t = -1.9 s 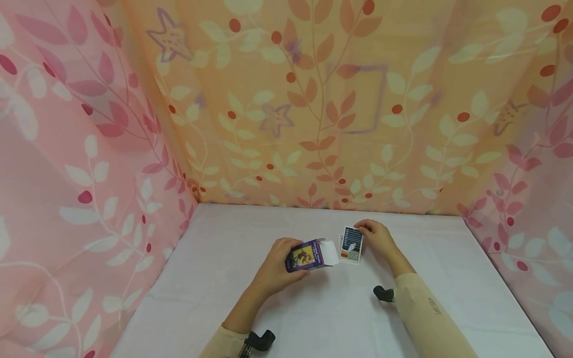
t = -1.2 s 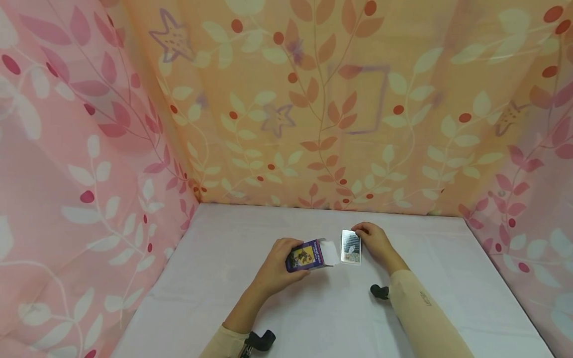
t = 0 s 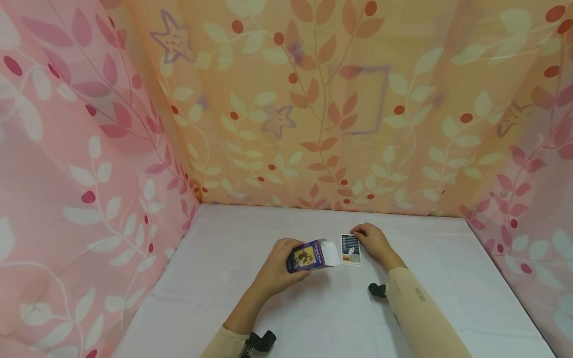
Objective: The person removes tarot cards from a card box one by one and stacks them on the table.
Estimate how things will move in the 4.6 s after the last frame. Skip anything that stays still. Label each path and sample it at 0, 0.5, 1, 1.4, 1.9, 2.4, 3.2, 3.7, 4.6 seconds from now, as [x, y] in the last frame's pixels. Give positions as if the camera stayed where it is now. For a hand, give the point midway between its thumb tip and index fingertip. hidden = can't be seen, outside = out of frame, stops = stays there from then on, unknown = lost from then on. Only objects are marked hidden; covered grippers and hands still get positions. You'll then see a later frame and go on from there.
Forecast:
purple tarot card box: [306, 257] [308, 259] [304, 260] [303, 264] [302, 266] [302, 267] stops
left hand: [307, 260] [308, 262] [304, 264] [304, 267] [303, 268] [302, 269] [303, 272] stops
right hand: [353, 234] [353, 234] [353, 233] [356, 228] [354, 233] [346, 245] [332, 261] [327, 266] [322, 271]

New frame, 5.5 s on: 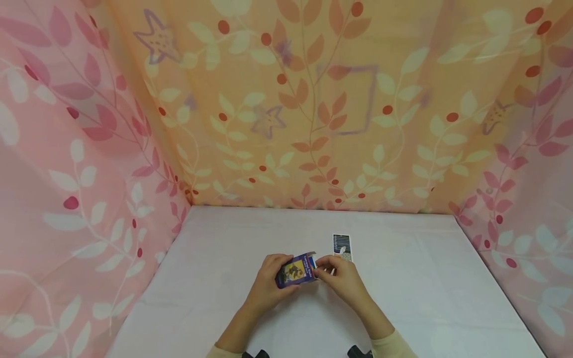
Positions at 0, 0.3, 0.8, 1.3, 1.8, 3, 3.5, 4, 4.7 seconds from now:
blue tarot card with yellow moon: [312, 263] [313, 262] [315, 264] [315, 264] [318, 260] [326, 255] [333, 253] [339, 249] [344, 239]
right hand: [315, 271] [317, 270] [319, 267] [322, 263] [329, 257] [343, 248] [350, 244] [356, 238] [358, 226]

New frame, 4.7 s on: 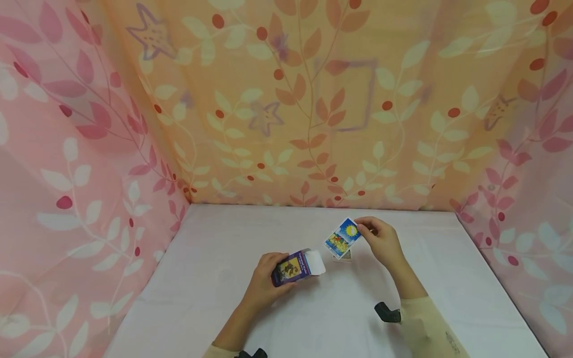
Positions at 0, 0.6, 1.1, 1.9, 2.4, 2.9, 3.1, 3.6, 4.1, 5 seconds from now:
right hand: [357, 224] [353, 219] [351, 218] [348, 223] [346, 225] [343, 229] stops

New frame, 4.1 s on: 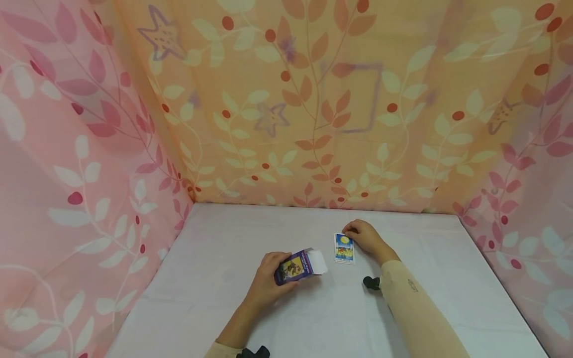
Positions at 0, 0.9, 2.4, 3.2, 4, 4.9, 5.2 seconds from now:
right hand: [345, 234] [346, 231] [335, 251] [319, 264] [314, 270] stops

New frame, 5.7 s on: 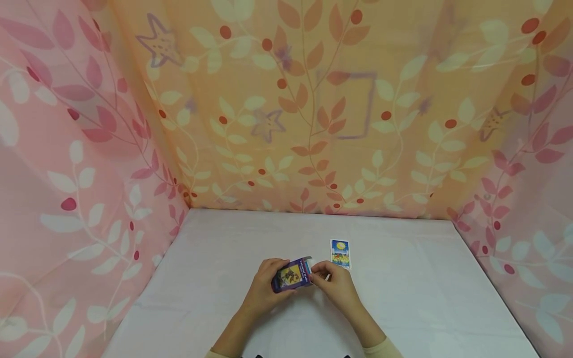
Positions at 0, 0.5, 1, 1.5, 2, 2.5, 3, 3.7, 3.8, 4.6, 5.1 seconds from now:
light blue tarot card with figure: hidden [307, 267] [308, 267] [310, 267] [312, 266] [314, 264] [316, 263] [321, 261] [323, 260] [331, 249] [333, 243]
right hand: [310, 276] [310, 275] [311, 272] [314, 269] [319, 265] [324, 263] [328, 260] [338, 255] [339, 254] [349, 241] [348, 232]

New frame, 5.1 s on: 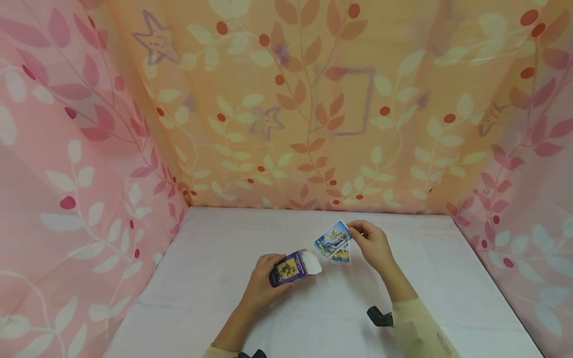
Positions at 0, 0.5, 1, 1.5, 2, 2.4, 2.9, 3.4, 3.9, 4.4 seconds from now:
light blue tarot card with figure: [332, 240] [334, 238] [336, 239] [340, 242] [341, 243] [341, 245] [341, 247] stops

